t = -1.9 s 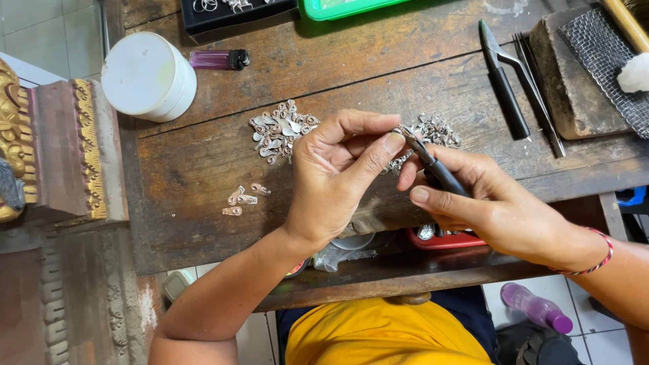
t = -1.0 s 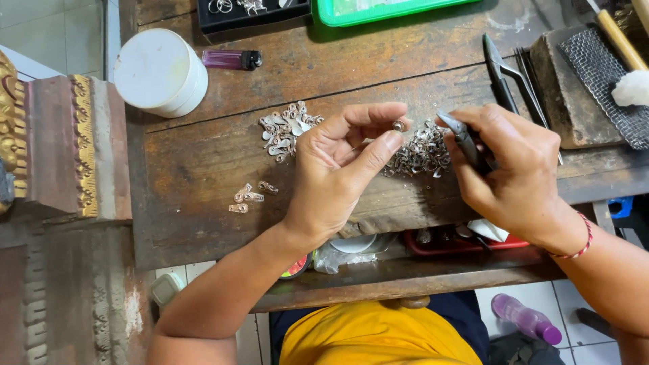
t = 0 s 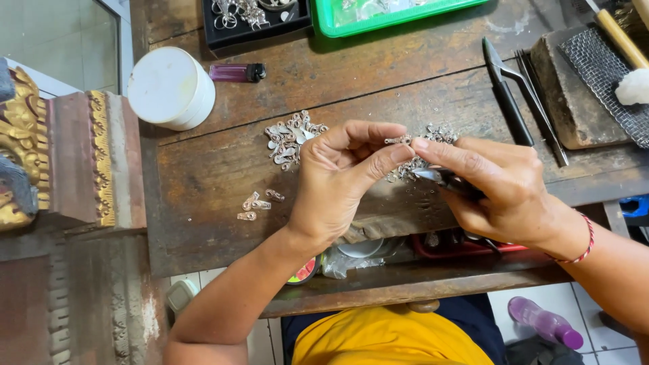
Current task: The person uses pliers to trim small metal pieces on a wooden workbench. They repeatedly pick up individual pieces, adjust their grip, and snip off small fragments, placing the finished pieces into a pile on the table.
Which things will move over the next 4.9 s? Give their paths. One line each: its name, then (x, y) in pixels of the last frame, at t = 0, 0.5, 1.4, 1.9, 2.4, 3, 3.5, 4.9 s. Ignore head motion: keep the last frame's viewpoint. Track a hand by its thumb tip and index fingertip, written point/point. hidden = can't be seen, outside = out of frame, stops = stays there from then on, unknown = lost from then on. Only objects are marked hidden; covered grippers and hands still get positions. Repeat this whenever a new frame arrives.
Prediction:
black-handled cutting pliers: (452, 182) (455, 157) (456, 167) (457, 167) (461, 167) (462, 169) (454, 171) (441, 161)
left hand: (407, 156)/(398, 132) (404, 151)/(400, 112) (410, 159)/(412, 135) (409, 159)/(411, 137) (411, 162)/(412, 142) (413, 164)/(413, 148) (409, 162)/(413, 139) (390, 137)/(390, 125)
right hand: (444, 174)/(421, 146) (450, 152)/(432, 123) (434, 192)/(416, 165) (434, 193)/(417, 170) (440, 195)/(417, 168) (440, 194)/(420, 174) (431, 199)/(417, 182) (454, 159)/(425, 132)

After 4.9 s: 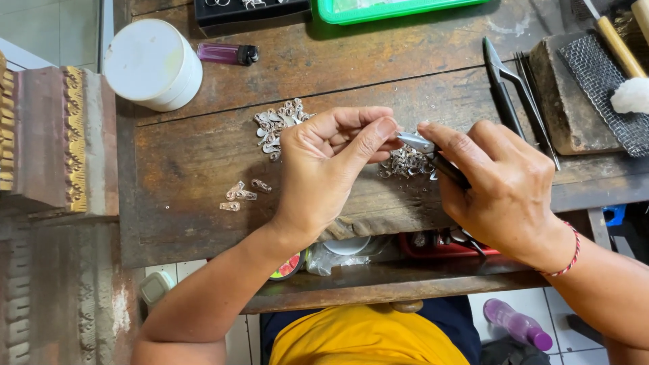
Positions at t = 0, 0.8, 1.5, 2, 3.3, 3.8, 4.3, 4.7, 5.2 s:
black-handled cutting pliers: (439, 159) (439, 163) (439, 165) (438, 166) (448, 149) (455, 132) stops
small ornate metal piece: (396, 135) (397, 134) (399, 134) (401, 134) (397, 131) (391, 114) (386, 116) (390, 111) (393, 112)
left hand: (391, 129)/(391, 117) (390, 129)/(392, 118) (392, 131)/(394, 120) (394, 132)/(396, 122) (386, 125)/(389, 117) (390, 132)/(384, 105) (390, 134)/(390, 110) (388, 138)/(391, 101) (386, 132)/(391, 104)
right hand: (452, 158)/(424, 128) (437, 159)/(420, 134) (445, 165)/(425, 141) (447, 167)/(427, 141) (456, 152)/(443, 127) (452, 136)/(444, 108) (453, 138)/(436, 113) (449, 132)/(440, 113) (452, 137)/(439, 112)

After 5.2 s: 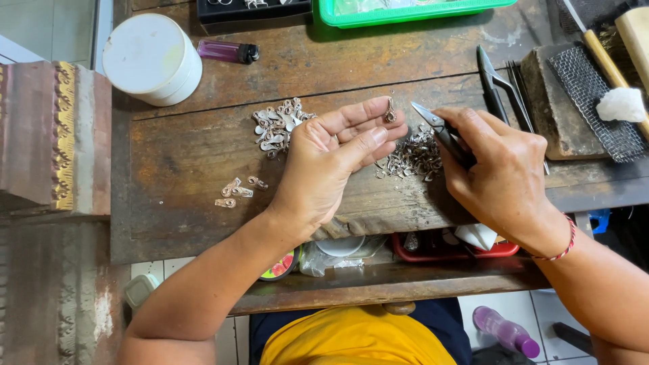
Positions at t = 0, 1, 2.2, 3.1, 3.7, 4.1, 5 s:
black-handled cutting pliers: (447, 135) (439, 154) (433, 156) (433, 158) (440, 159) (445, 143) (441, 152)
small ornate metal piece: (390, 112) (398, 130) (396, 131) (398, 131) (399, 131) (397, 130) (392, 127)
left hand: (384, 130)/(388, 104) (387, 124)/(392, 115) (390, 126)/(395, 118) (392, 127)/(397, 120) (391, 130)/(398, 119) (393, 132)/(401, 120) (398, 144)/(394, 124)
right hand: (447, 139)/(435, 114) (449, 142)/(426, 121) (449, 153)/(420, 130) (446, 158)/(419, 133) (442, 158)/(421, 128) (438, 148)/(430, 123) (437, 147)/(425, 126)

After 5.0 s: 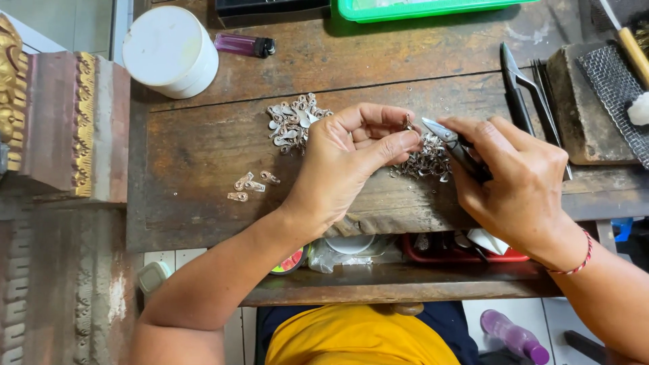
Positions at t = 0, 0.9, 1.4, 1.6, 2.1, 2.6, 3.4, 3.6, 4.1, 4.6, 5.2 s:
black-handled cutting pliers: (458, 151) (454, 156) (453, 158) (453, 158) (460, 148) (458, 151) (614, 139) (558, 106) (443, 229) (446, 254) (454, 265)
small ornate metal piece: (409, 124) (420, 136) (418, 135) (417, 135) hidden hidden hidden hidden hidden hidden hidden
small ornate metal piece: (270, 176) (270, 176) (270, 176) (270, 176) (270, 176) (262, 184) (457, 119) (418, 126) (419, 173) (429, 214) (444, 230)
left hand: (414, 142)/(411, 121) (423, 152)/(423, 130) (424, 157)/(424, 134) (423, 156)/(423, 134) (284, 100)/(297, 81) (261, 180)/(261, 163) (452, 128)/(462, 105) (422, 148)/(425, 105) (411, 189)/(405, 172) (428, 226)/(423, 215) (441, 242)/(441, 230)
right hand: (454, 146)/(443, 124) (441, 150)/(432, 130) (449, 153)/(437, 134) (452, 157)/(436, 135) (460, 151)/(447, 128) (452, 151)/(445, 129) (613, 93)/(611, 97) (543, 137)/(520, 78) (419, 243)/(414, 223) (419, 269)/(412, 245) (429, 276)/(419, 249)

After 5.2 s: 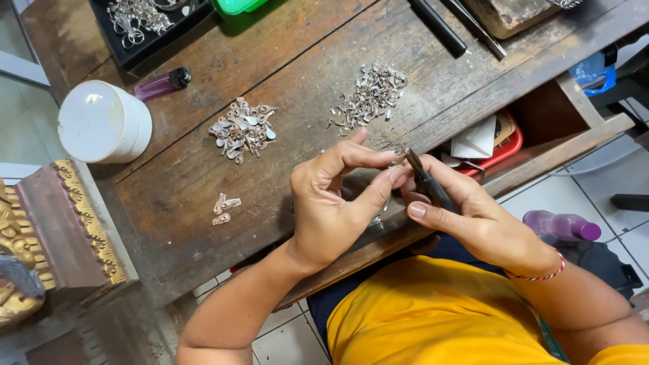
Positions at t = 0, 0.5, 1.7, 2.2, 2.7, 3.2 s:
small ornate metal piece: (400, 158) (393, 153) (388, 147) (385, 144) (381, 151) (385, 153)
left hand: (397, 170)/(391, 160) (388, 164)/(381, 149) (387, 164)/(382, 136) (387, 166)/(380, 137) (366, 154)/(379, 149) (375, 154)/(378, 157)
right hand: (410, 206)/(395, 186) (405, 207)/(400, 199) (403, 210)/(389, 200) (401, 211)/(390, 203) (404, 217)/(392, 210) (402, 216)/(393, 214)

